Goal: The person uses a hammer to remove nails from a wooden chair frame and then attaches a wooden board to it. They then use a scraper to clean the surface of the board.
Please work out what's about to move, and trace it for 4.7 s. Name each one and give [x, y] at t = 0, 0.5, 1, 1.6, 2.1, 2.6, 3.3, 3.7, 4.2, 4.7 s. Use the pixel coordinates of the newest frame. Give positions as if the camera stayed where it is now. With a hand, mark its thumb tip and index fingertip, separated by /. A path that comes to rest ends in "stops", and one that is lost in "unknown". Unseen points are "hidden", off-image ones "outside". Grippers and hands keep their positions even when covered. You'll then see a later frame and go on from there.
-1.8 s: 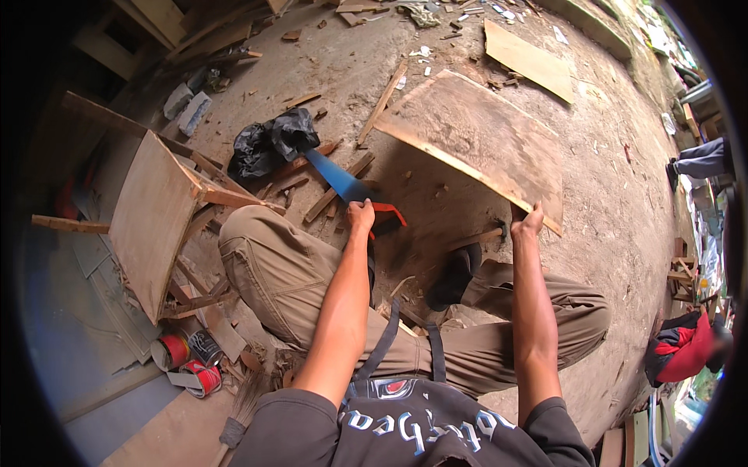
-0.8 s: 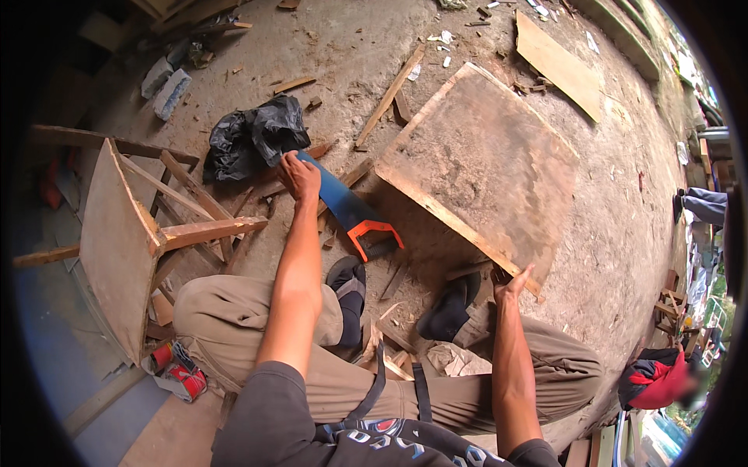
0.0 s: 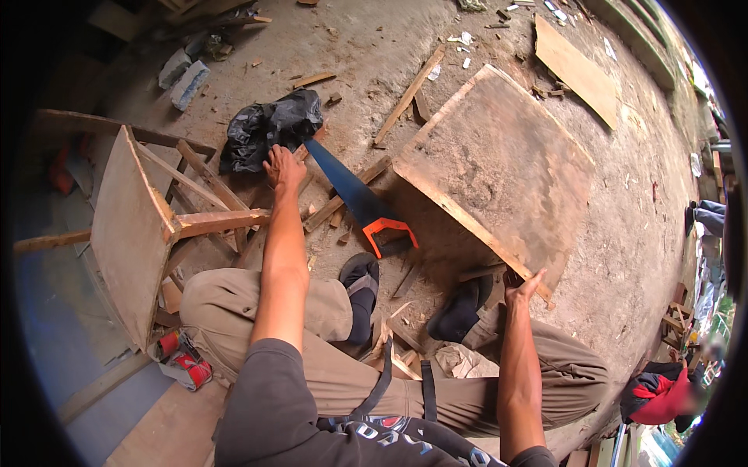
short reddish wooden stick: [298, 156] [256, 131] [406, 246] [432, 237] [441, 239] [542, 229] [423, 210] [453, 198] [456, 180] [442, 148]
wooden frame topped with a dusty square board: [499, 173] [500, 167] [493, 171] [483, 174] [485, 180] [464, 170] [436, 188] [443, 187] stops
left hand: [297, 162]/[285, 152] [266, 123]/[253, 137] [402, 208]/[411, 225] [428, 215]/[441, 220] [426, 210]/[430, 212] [423, 217]/[412, 207] [394, 243]/[369, 213] [402, 248]/[379, 218] stops
right hand: [546, 268]/[528, 258] [543, 263]/[525, 249] [506, 253]/[481, 247] [475, 249]/[441, 242] [459, 251]/[443, 251] [526, 239]/[524, 229] [423, 232]/[438, 203] [445, 213]/[462, 191] [444, 187]/[458, 168] [426, 152]/[440, 142]

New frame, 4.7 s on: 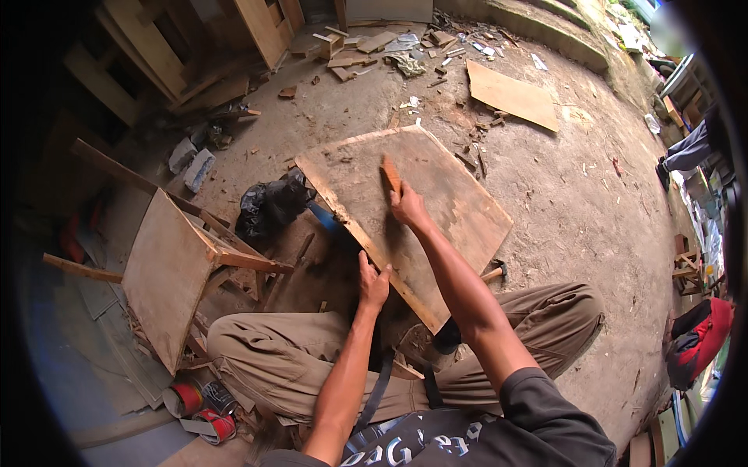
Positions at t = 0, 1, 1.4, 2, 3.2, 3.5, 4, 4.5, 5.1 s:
short reddish wooden stick: [394, 181] [378, 174] [418, 176] [365, 238] [426, 198] [407, 186] [445, 181] [432, 167] [391, 178]
left hand: [390, 266]/[370, 249] [392, 268]/[375, 250] [385, 271]/[372, 253] [373, 269]/[369, 254] [385, 267]/[382, 252] [383, 271]/[382, 254] [385, 272]/[384, 258] [381, 276]/[379, 259] [376, 275]/[375, 258]
right hand: [390, 192]/[400, 184] [378, 187]/[387, 172] [416, 192]/[427, 194] [390, 251]/[393, 241] [423, 210]/[432, 195] [410, 204]/[418, 193] [429, 184]/[437, 179] [422, 176]/[430, 165] [408, 196]/[410, 177]

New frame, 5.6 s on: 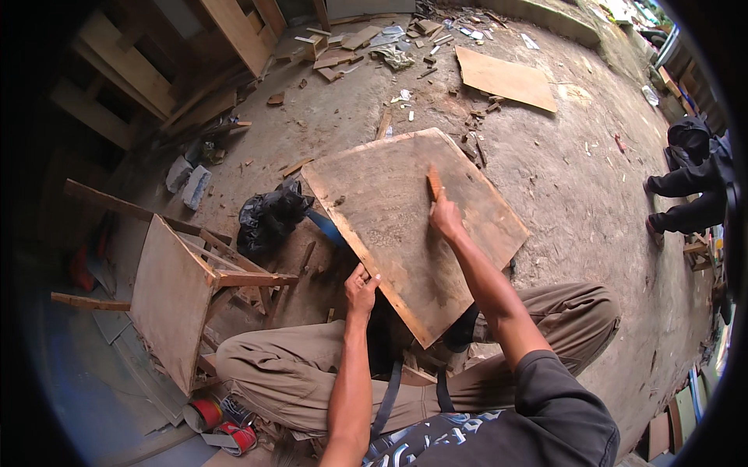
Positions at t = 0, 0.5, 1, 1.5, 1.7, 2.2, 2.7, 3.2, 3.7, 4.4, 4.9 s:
short reddish wooden stick: [436, 189] [374, 221] [425, 210] [398, 238] [429, 235] [411, 242] [374, 259] [397, 249] [399, 242] [423, 201] [432, 203]
left hand: [380, 276]/[377, 258] [372, 271]/[370, 254] [371, 271]/[367, 253] [363, 264]/[362, 249] [366, 264]/[364, 247] [362, 265]/[360, 248] [359, 265]/[357, 248] [355, 262]/[352, 245] [355, 264]/[352, 246] [360, 269]/[356, 251] [356, 265]/[351, 246]
right hand: [432, 202]/[443, 186] [392, 251]/[390, 224] [416, 236]/[425, 215] [407, 271]/[412, 245] [433, 263]/[441, 240] [420, 273]/[423, 248] [404, 291]/[399, 261] [411, 282]/[415, 256] [414, 275]/[417, 249] [427, 222]/[432, 203] [439, 227]/[440, 206]

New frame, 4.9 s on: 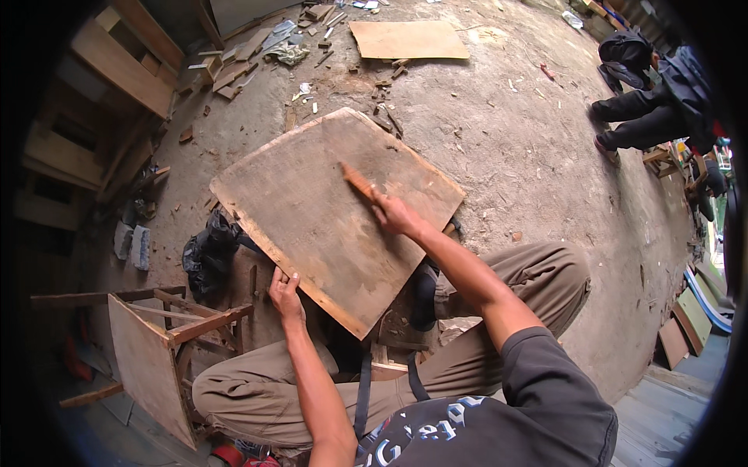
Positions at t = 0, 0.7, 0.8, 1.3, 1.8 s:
short reddish wooden stick: [363, 187] [351, 218] [337, 232] [401, 225] [324, 276]
right hand: [377, 210]/[373, 187] [373, 245]/[367, 220] [371, 259]/[360, 232] [408, 251]/[413, 227] [359, 312]/[347, 284]

